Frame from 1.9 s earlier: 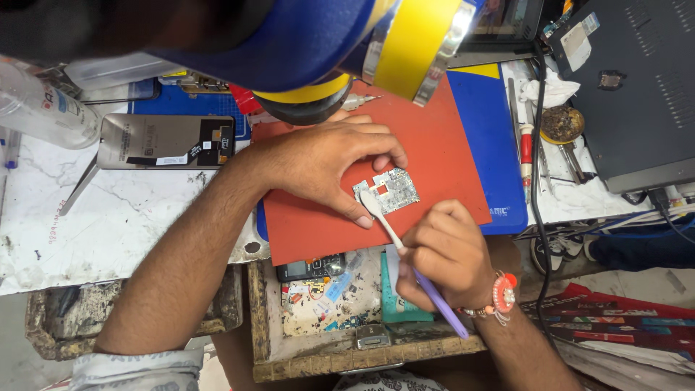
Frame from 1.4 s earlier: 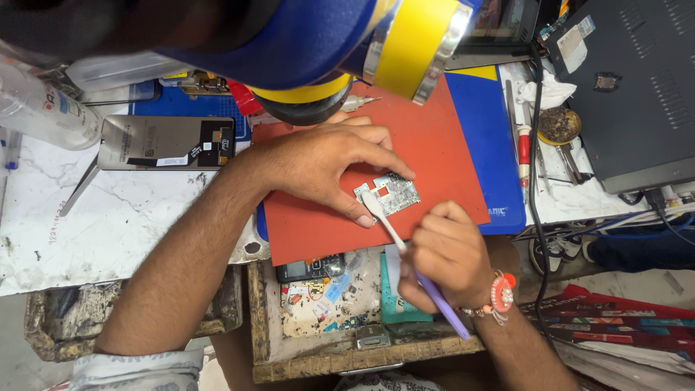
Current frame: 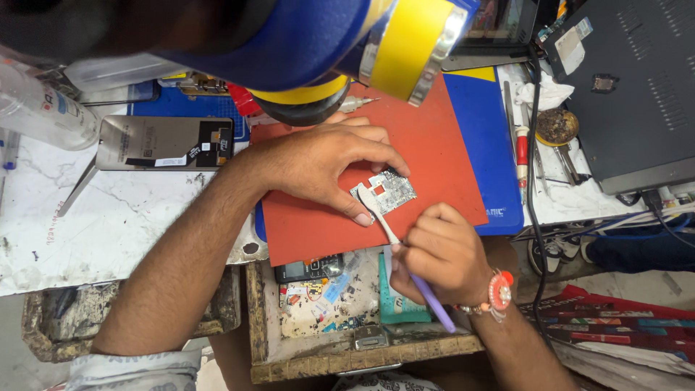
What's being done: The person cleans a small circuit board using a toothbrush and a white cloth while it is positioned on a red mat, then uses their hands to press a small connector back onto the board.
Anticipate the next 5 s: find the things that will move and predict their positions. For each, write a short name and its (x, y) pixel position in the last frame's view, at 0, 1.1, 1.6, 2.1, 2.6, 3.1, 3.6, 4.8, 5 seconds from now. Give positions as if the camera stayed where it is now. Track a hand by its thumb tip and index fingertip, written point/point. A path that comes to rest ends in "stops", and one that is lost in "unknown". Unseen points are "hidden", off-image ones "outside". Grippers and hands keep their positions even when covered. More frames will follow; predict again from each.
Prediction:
purple and white toothbrush: (405, 258) (419, 261) (425, 257) (421, 258) (417, 240) (419, 237) (417, 240) (422, 251) (422, 261)
small circuit board: (383, 193) (381, 195) (379, 193) (379, 190) (370, 182) (372, 182) (370, 182) (374, 184) (375, 185)
left hand: (360, 228)/(405, 177) (359, 228)/(401, 176) (359, 231)/(399, 176) (363, 229)/(398, 173) (378, 213)/(370, 156) (382, 215)/(369, 158) (379, 216)/(369, 159) (361, 226)/(381, 159) (357, 224)/(385, 159)
right hand: (396, 255)/(410, 258) (414, 247)/(426, 258) (416, 245)/(430, 254) (416, 253)/(412, 244) (416, 234)/(415, 232) (415, 228)/(417, 229) (412, 229)/(413, 231) (413, 242)/(415, 244) (414, 248)/(412, 247)

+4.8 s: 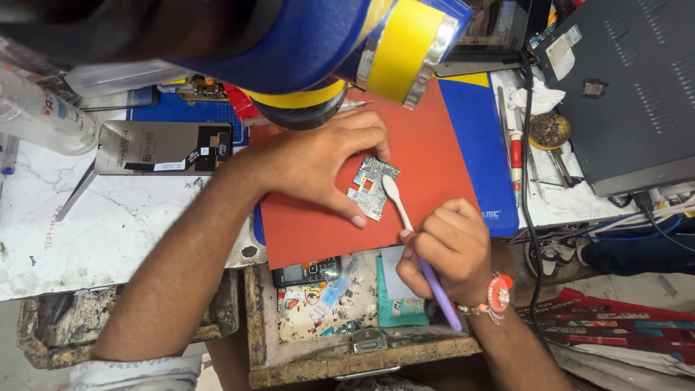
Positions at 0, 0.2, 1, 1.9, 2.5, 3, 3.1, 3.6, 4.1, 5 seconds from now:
purple and white toothbrush: (419, 252) (419, 262) (412, 265) (417, 251) (412, 259) (409, 244) (417, 260) (413, 251) (412, 251) (416, 258)
right hand: (410, 243)/(413, 245) (411, 249)/(409, 248) (406, 253)/(408, 258) (409, 237)/(419, 247) (400, 238)/(413, 258) (404, 234)/(407, 237) (406, 242)/(408, 248) (407, 240)/(404, 239) (416, 264)/(412, 245) (409, 269)/(416, 269)

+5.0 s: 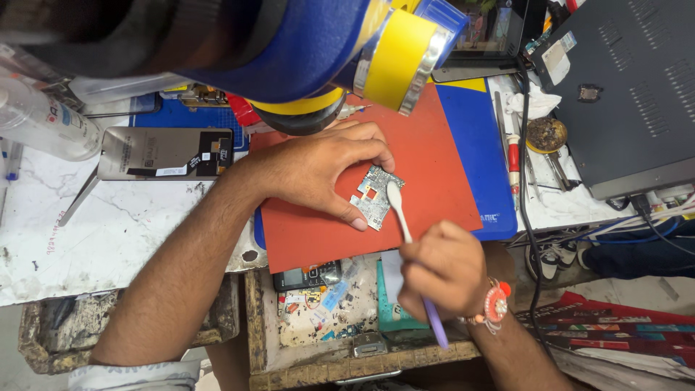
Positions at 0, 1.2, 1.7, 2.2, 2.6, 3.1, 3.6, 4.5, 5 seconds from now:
purple and white toothbrush: (416, 263) (410, 268) (412, 277) (409, 275) (412, 260) (408, 276) (413, 281) (407, 278) (415, 256)
right hand: (408, 274)/(415, 274) (403, 285)/(414, 277) (407, 286)/(415, 285) (396, 288)/(410, 287) (402, 278)/(416, 274) (404, 295)/(417, 286) (404, 304)/(418, 293) (399, 289)/(414, 290) (406, 271)/(411, 261)

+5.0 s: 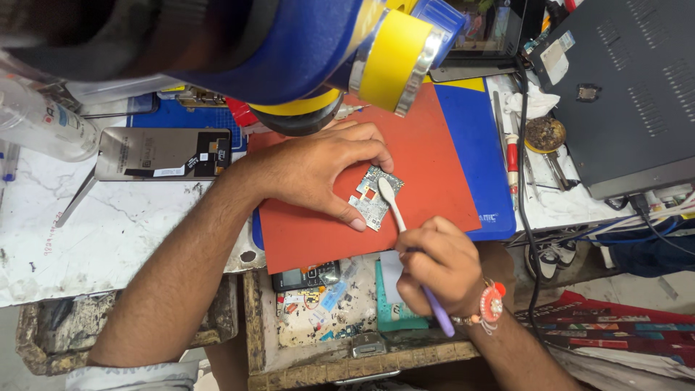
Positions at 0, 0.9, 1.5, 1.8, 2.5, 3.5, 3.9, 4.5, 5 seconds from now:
purple and white toothbrush: (413, 255) (409, 260) (411, 264) (411, 263) (404, 268) (406, 284) (406, 277) (404, 284) (405, 289)
right hand: (404, 270)/(409, 260) (404, 275)/(407, 269) (406, 284)/(409, 275) (405, 280)/(410, 274) (402, 292)/(407, 280) (397, 296)/(413, 290) (396, 295)/(409, 287) (397, 301)/(411, 296) (391, 303)/(410, 299)

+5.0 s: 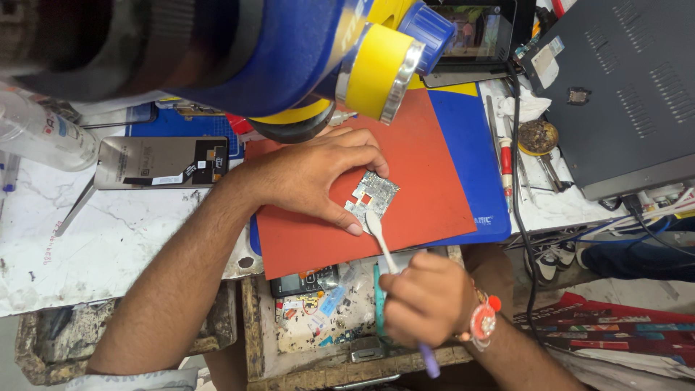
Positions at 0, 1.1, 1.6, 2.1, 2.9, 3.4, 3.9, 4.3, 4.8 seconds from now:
purple and white toothbrush: (401, 292) (405, 280) (408, 265) (375, 291) (367, 286) (371, 270) (370, 270) (371, 278) (368, 271)
right hand: (387, 307)/(406, 302) (395, 290)/(405, 286) (398, 283)/(410, 275) (366, 303)/(368, 291) (342, 313)/(352, 288) (347, 292)/(359, 271) (351, 293)/(358, 271) (349, 303)/(359, 283) (350, 293)/(357, 274)

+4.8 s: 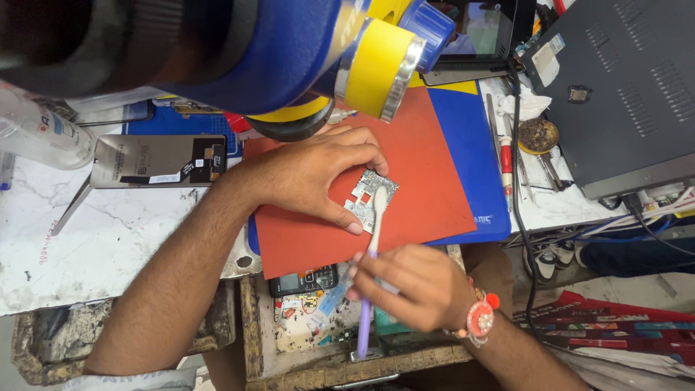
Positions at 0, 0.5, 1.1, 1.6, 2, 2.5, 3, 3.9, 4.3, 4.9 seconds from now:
purple and white toothbrush: (369, 270) (364, 295) (367, 297) (374, 282) (392, 272) (411, 254) (428, 267) (435, 265) (422, 280) (425, 276)
small circuit board: (371, 200) (371, 199) (371, 199) (372, 203) (369, 200) (378, 203) (386, 213) stops
left hand: (350, 235)/(382, 174) (353, 235)/(382, 174) (351, 237)/(380, 176) (352, 236)/(380, 177) (354, 239)/(374, 172) (381, 242)/(365, 166) (377, 243)/(364, 199) (374, 239)/(354, 188) (369, 239)/(359, 192) (372, 238)/(362, 195)
right hand: (350, 292)/(358, 273) (343, 312)/(356, 296) (346, 318)/(354, 294) (351, 303)/(361, 283) (377, 283)/(383, 271) (402, 259)/(394, 244) (416, 261)/(411, 241) (429, 263)/(429, 251) (420, 281)/(415, 273) (424, 275)/(421, 273)

